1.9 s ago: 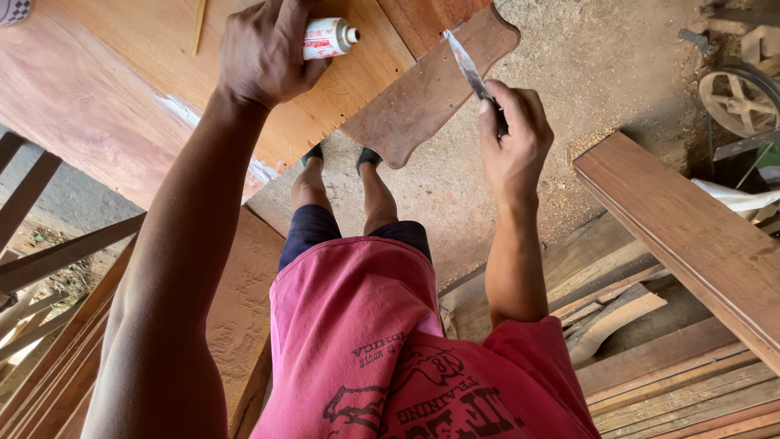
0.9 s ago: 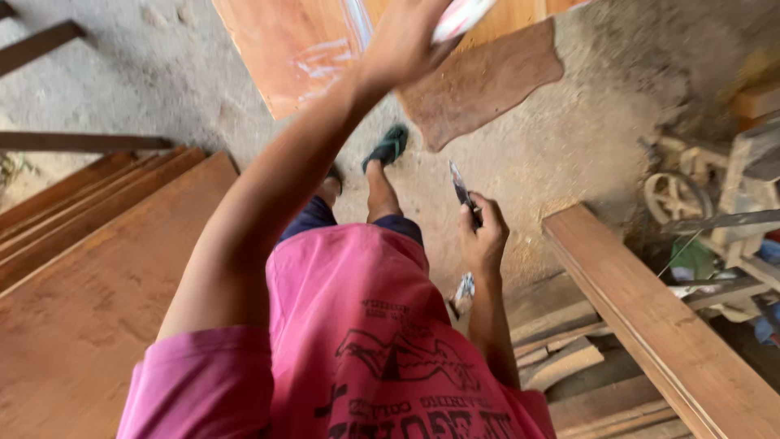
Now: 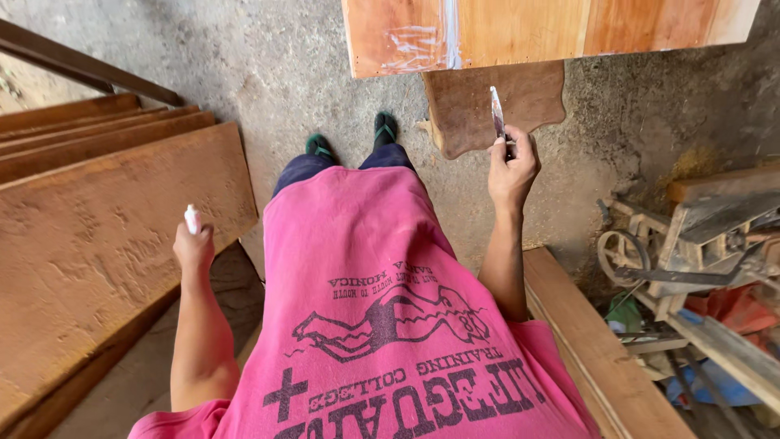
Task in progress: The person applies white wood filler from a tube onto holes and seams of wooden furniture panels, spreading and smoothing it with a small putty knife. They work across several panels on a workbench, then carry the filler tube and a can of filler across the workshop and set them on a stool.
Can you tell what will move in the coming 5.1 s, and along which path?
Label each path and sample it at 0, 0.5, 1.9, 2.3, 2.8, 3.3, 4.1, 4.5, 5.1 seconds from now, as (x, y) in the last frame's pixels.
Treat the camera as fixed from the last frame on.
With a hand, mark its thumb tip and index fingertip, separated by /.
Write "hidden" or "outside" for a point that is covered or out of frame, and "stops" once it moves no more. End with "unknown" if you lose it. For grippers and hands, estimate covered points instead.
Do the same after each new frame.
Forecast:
small white tube with red print: (193, 221) (243, 195) (228, 221) (237, 204) (234, 208) (236, 201) (233, 203) (229, 201) (225, 195)
small black-handled knife: (500, 123) (423, 106) (408, 100) (401, 104) (389, 86) (389, 86) (386, 89) (388, 84) (391, 77)
left hand: (209, 216)/(195, 219) (255, 190)/(244, 200) (242, 216)/(229, 226) (251, 199)/(237, 210) (249, 202)/(234, 214) (249, 196)/(236, 206) (247, 198)/(234, 209) (244, 196)/(232, 206) (241, 187)/(229, 199)
right hand: (500, 139)/(504, 129) (437, 115)/(433, 102) (419, 120)/(409, 99) (417, 119)/(406, 102) (403, 104)/(391, 82) (405, 107)/(392, 86) (398, 108)/(385, 89) (406, 101)/(391, 79) (407, 95)/(390, 77)

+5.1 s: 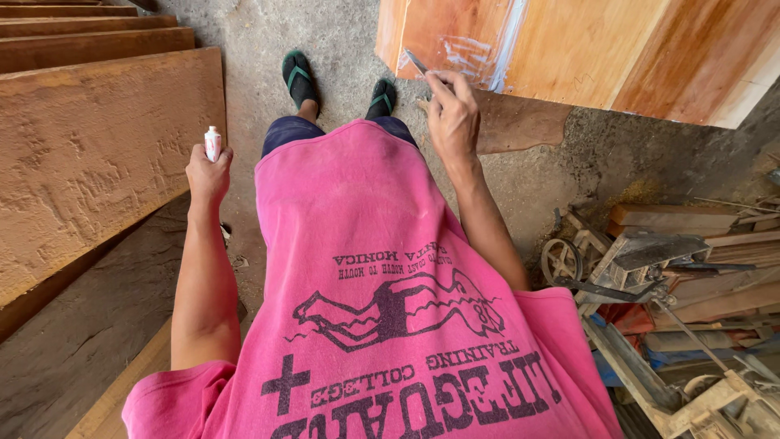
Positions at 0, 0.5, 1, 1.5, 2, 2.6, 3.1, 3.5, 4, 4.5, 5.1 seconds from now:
small white tube with red print: (212, 145) (215, 143) (196, 107) (131, 58) outside outside outside outside outside outside hidden
small black-handled knife: (425, 72) (433, 74) (452, 68) (438, 50) outside outside outside outside outside outside outside
left hand: (232, 140)/(215, 149) (235, 137)/(217, 145) (221, 110)/(205, 116) (169, 65)/(162, 65) outside outside outside outside outside outside outside
right hand: (435, 94)/(425, 72) (441, 98)/(431, 78) (455, 87)/(459, 72) (435, 69)/(436, 61) outside outside outside outside outside outside outside

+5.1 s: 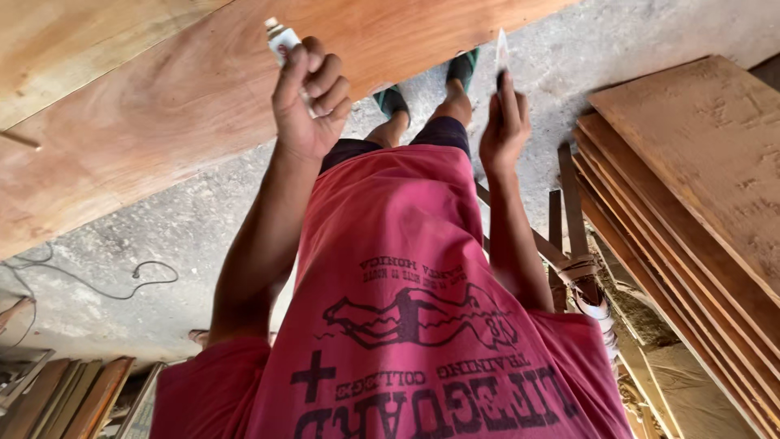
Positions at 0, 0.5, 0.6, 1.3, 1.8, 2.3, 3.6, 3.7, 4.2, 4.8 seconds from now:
small white tube with red print: (290, 55) (296, 79) (277, 45) (262, 12) stops
small black-handled knife: (502, 67) (514, 95) (514, 99) (564, 79) (573, 85) (576, 88) (571, 69) (564, 76) (532, 82) (510, 70)
left hand: (295, 48)/(311, 69) (309, 59)/(314, 54) (308, 39)/(300, 27) (384, 155)/(390, 172) (361, 133)/(382, 153) (369, 177)/(377, 169) (365, 196)/(369, 196) (286, 163)/(310, 178) (269, 160)/(255, 150) (317, 134)/(303, 124)
right hand: (497, 98)/(510, 72) (509, 123)/(521, 97) (509, 126)/(521, 99) (560, 111)/(570, 77) (574, 114)/(578, 81) (575, 119)/(580, 87) (564, 100)/(578, 68) (558, 105)/(570, 75) (530, 109)/(540, 82) (512, 91)/(515, 71)

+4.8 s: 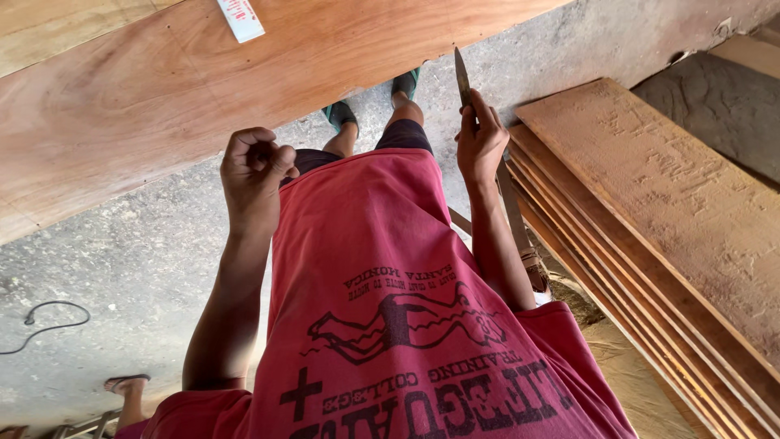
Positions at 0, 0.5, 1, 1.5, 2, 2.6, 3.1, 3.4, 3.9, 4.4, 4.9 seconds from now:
small white tube with red print: (240, 17) (240, 17) (240, 17) outside outside outside outside outside outside outside outside
small black-handled knife: (466, 88) (437, 102) (427, 98) (494, 73) (538, 29) (578, 2) outside outside outside outside (536, 20)
left hand: (290, 149)/(274, 138) (283, 130)/(273, 124) (241, 82)/(220, 64) outside (208, 30)/outside (309, 24)/outside (314, 13)/outside (309, 12)/outside (319, 15)/outside (320, 9)/outside (322, 26)/outside
right hand: (469, 107)/(470, 89) (452, 114)/(448, 101) (443, 118)/(437, 101) (496, 94)/(498, 82) (537, 50)/(544, 31) (583, 16)/outside (592, 19)/outside (588, 18)/outside (589, 5)/outside (563, 7)/outside (536, 41)/(542, 10)

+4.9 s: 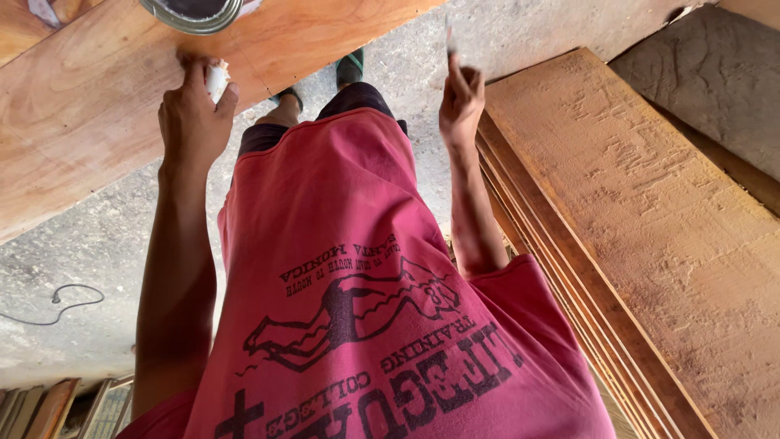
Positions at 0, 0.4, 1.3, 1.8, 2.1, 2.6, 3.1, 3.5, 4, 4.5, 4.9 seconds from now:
small white tube with red print: (217, 82) (215, 82) (219, 86) (227, 85) (227, 85) (212, 96) (206, 103) (205, 104) (219, 102) stops
small black-handled knife: (451, 46) (468, 24) (474, 32) (457, 44) (455, 44) (431, 58) (411, 42) (416, 40) (445, 57) (451, 39) (433, 44)
left hand: (236, 87)/(216, 62) (234, 90)/(216, 64) (236, 91)/(218, 68) (243, 89)/(222, 66) (243, 89)/(224, 64) (227, 101)/(204, 61) (216, 100)/(205, 69) (214, 100)/(205, 72) (227, 100)/(217, 72) (229, 101)/(218, 72) (233, 103)/(222, 74)
right hand: (455, 65)/(454, 38) outside (488, 47)/(488, 33) (468, 60)/(466, 44) (462, 64)/(462, 49) (433, 75)/(434, 62) (402, 53)/(411, 38) (409, 51)/(418, 37) (446, 81)/(445, 63) (458, 57)/(451, 42) (430, 75)/(430, 52)

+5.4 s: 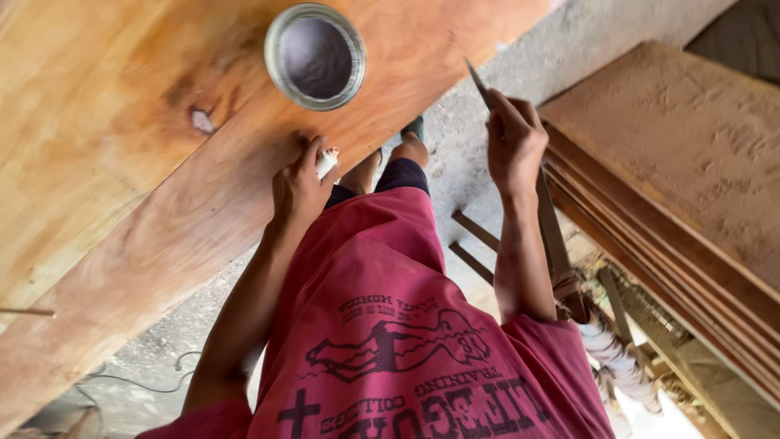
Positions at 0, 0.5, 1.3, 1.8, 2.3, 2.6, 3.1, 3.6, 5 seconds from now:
small white tube with red print: (325, 163) (288, 130) (294, 65) (254, 177) (214, 343) (200, 385) (109, 411) (40, 388) outside
small black-handled knife: (483, 91) (502, 101) outside (270, 53) (177, 266) (148, 324) (50, 354) (4, 337) outside
open can of grey filler with red label: (316, 56) (316, 56) (299, 54) (235, 173) (172, 357) (152, 397) (56, 412) outside outside
left hand: (334, 163)/(322, 138) (306, 126)/(293, 125) (321, 57)/(285, 33) (271, 162)/(262, 171) (217, 334)/(215, 336) (199, 375)/(201, 378) (109, 404)/(108, 406) (41, 384)/(39, 381) outside
right hand: (498, 113)/(494, 91) (511, 130)/(508, 110) (369, 37)/outside (295, 118)/(236, 41) (221, 294)/(168, 260) (186, 346)/(138, 316) (90, 372)/(55, 348) (37, 353)/outside outside

